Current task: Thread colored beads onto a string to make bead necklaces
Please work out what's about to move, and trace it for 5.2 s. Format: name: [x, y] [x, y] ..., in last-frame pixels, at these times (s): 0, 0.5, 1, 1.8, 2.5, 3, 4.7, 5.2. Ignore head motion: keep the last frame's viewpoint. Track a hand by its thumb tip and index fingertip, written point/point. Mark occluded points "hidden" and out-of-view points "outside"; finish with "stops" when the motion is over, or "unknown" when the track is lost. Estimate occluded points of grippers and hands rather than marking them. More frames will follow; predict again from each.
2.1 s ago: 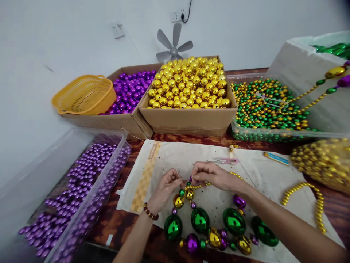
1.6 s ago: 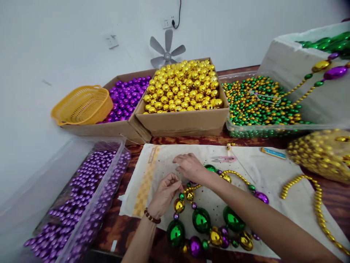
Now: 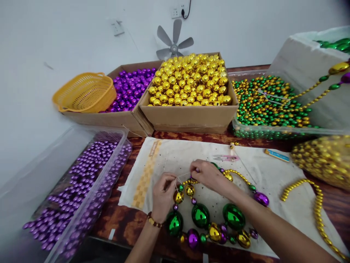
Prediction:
green, purple and gold bead necklace: [213, 210] [213, 210] [210, 208] [215, 209] [213, 214] [213, 214] [216, 203] [216, 203]
pink thread snips: [225, 158] [225, 158] [225, 158] [222, 153] [185, 173] [187, 175] [216, 151] [214, 150]
left hand: [177, 180]/[177, 181] [177, 175]/[174, 179] [181, 176]/[178, 179] [176, 167]/[173, 169] stops
right hand: [193, 175]/[191, 176] [195, 179]/[195, 182] [181, 164]/[179, 167] [227, 154]/[224, 154] [191, 172]/[188, 175] [188, 175]/[189, 177] [224, 161]/[218, 155] [286, 160]/[279, 158]

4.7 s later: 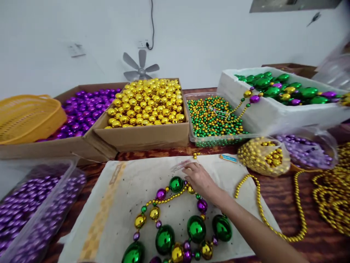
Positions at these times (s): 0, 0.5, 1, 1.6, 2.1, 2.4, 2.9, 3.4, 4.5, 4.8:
green, purple and gold bead necklace: [178, 226] [178, 226] [178, 226] [181, 236] [168, 228] [168, 210] [170, 206] stops
blue lighter: [229, 158] [229, 158] [226, 156] [171, 185] [152, 192] [157, 174] [150, 175] [150, 175] hidden hidden
right hand: [186, 176]/[181, 171] [233, 164]/[229, 163] [230, 160]/[228, 160] [174, 187]/[174, 187] [150, 196]/[154, 199] [155, 175]/[155, 179] [146, 171]/[156, 177] [148, 170]/[154, 175] stops

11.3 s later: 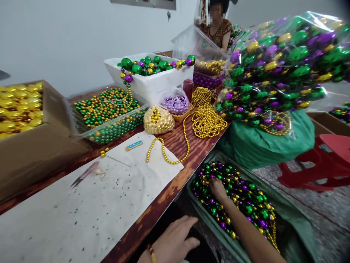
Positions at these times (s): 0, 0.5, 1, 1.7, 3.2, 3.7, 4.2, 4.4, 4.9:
long gold bead strand: [171, 162] [171, 162] [171, 162] [171, 162] hidden hidden [153, 156] [149, 157] [156, 169]
thin white string: hidden hidden hidden hidden outside outside outside [53, 211] [118, 185]
left hand: [196, 244]/[198, 220] [191, 227]/[192, 211] [178, 205]/[183, 206] [83, 236]/[94, 229] outside outside outside [42, 212]/[50, 215] [110, 184]/[113, 184]
right hand: [208, 183]/[209, 179] [203, 174]/[205, 169] [213, 165]/[212, 167] [140, 174]/[141, 177] unknown

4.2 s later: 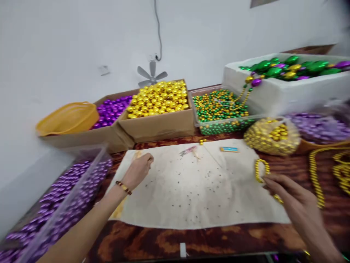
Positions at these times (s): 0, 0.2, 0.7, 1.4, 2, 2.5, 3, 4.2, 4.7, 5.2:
long gold bead strand: [261, 169] [264, 171] [281, 193] [267, 171] [269, 175] [280, 190] [281, 190] [289, 194] [302, 201] [289, 193]
thin white string: [153, 175] [198, 168] [232, 178] [239, 179] [249, 184] [235, 175] [232, 173] [242, 173] [244, 177] [228, 171]
left hand: [152, 162]/[154, 164] [197, 165]/[196, 169] [233, 175]/[233, 176] [243, 182]/[243, 188] [247, 181]/[249, 184] [241, 179]/[242, 180] [233, 176]/[236, 181] [242, 176]/[241, 184] [239, 183]/[237, 190] [228, 175]/[228, 177]
right hand: [267, 179]/[265, 178] [266, 170]/[264, 171] [240, 183]/[236, 188] [253, 187]/[239, 180] [268, 193]/[257, 189] [245, 185]/[234, 172] [241, 177]/[236, 178] [253, 163]/[254, 170] [262, 163]/[259, 169] [238, 176]/[236, 168]

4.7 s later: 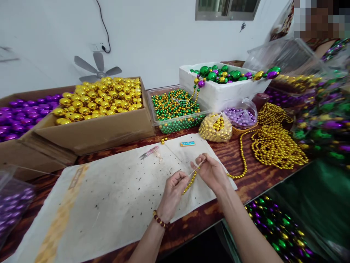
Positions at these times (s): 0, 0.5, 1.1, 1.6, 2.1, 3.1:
long gold bead strand: [232, 176] [224, 174] [222, 172] [196, 184] [196, 185] [157, 249]
thin white string: [195, 169] [180, 168] [173, 173] [170, 194] [155, 196] outside
left hand: [190, 176]/[189, 183] [178, 172]/[180, 173] [171, 174]/[175, 176] [169, 192]/[168, 194] [157, 200]/[159, 197] outside
right hand: [205, 154]/[204, 159] [188, 170]/[186, 163] [178, 179]/[174, 180] [208, 182]/[199, 177] [227, 178]/[227, 177] [196, 242]/[191, 234]

